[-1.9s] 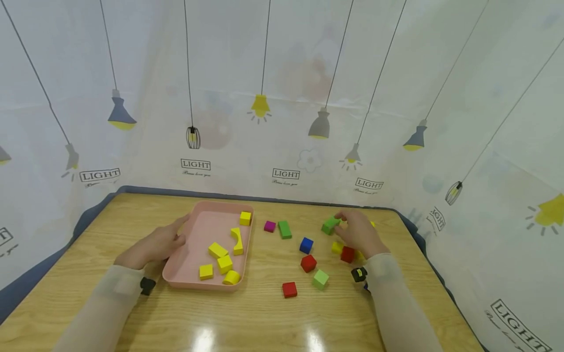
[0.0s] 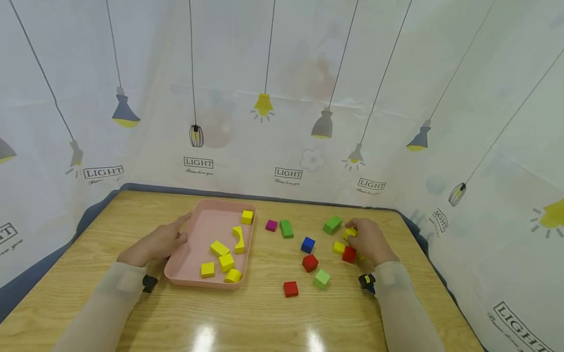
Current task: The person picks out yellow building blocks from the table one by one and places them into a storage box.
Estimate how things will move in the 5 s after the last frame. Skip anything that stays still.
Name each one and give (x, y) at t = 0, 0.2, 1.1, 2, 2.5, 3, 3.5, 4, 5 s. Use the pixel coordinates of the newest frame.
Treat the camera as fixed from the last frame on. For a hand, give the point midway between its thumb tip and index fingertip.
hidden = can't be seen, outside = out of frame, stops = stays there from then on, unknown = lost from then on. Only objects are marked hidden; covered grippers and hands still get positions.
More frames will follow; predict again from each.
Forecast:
yellow cube block: (350, 233) (347, 230) (300, 217) (245, 220) (243, 223) stops
right hand: (344, 229) (341, 227) (296, 216) (247, 220) (247, 221) (261, 221) (300, 224) (333, 232) (331, 243)

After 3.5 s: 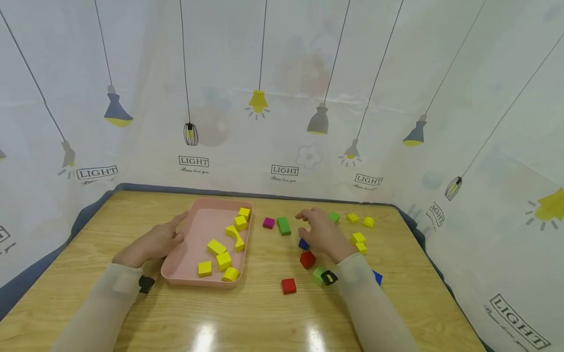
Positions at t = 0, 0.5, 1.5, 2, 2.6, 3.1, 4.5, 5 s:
yellow cube block: (336, 244) (336, 244) (334, 243) (333, 243) (331, 241) (325, 236) (252, 244) (235, 250)
right hand: (297, 221) (330, 229) (328, 240) (326, 240) (325, 237) (319, 234) (248, 244) (233, 250)

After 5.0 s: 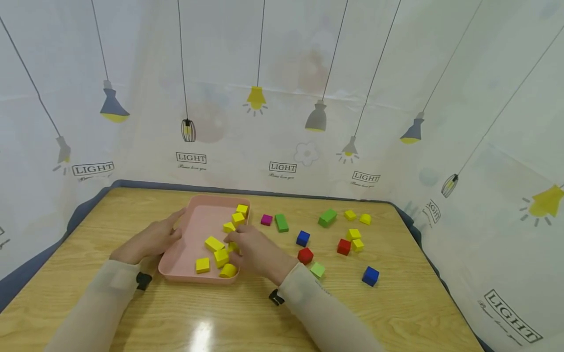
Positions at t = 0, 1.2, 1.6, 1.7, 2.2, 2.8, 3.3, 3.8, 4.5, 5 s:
right hand: (231, 247) (268, 232) (289, 226) (298, 225) (325, 222) (345, 223) stops

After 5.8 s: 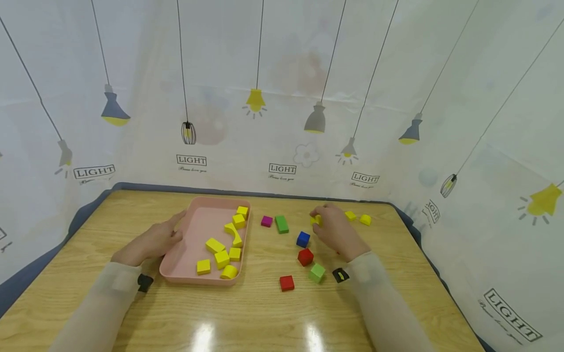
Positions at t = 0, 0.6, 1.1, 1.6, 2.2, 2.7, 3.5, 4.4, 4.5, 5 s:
yellow cube block: (316, 219) (277, 218) (238, 222) (227, 229) (226, 233) stops
right hand: (311, 219) (273, 218) (243, 223) (227, 230) (227, 231) (247, 226) (302, 224) (348, 239) stops

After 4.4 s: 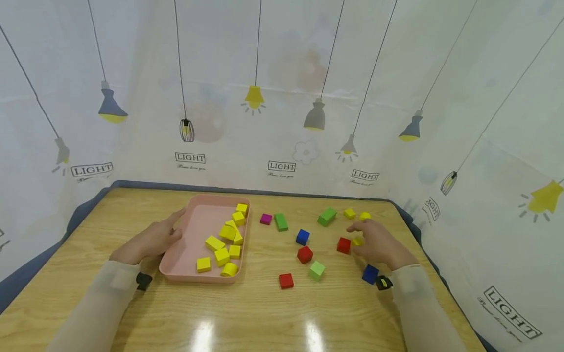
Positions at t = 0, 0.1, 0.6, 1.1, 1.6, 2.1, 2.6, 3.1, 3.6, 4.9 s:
yellow cube block: (358, 242) (358, 242) (357, 241) (356, 240) (356, 240) (355, 237) (342, 229) (309, 227) (267, 228) (176, 269)
right hand: (348, 237) (347, 237) (348, 238) (350, 239) (349, 239) (348, 235) (335, 228) (305, 228) (266, 229) (184, 257)

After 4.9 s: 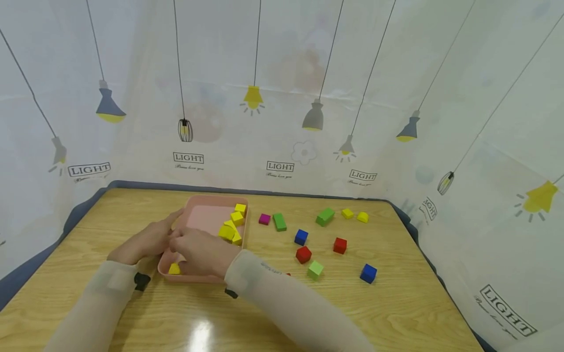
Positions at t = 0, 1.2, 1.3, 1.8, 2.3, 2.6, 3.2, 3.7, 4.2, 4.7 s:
right hand: (182, 258) (248, 223) (256, 221) (297, 209) (335, 205) (346, 208) (351, 216) (352, 220) (352, 218) (347, 212)

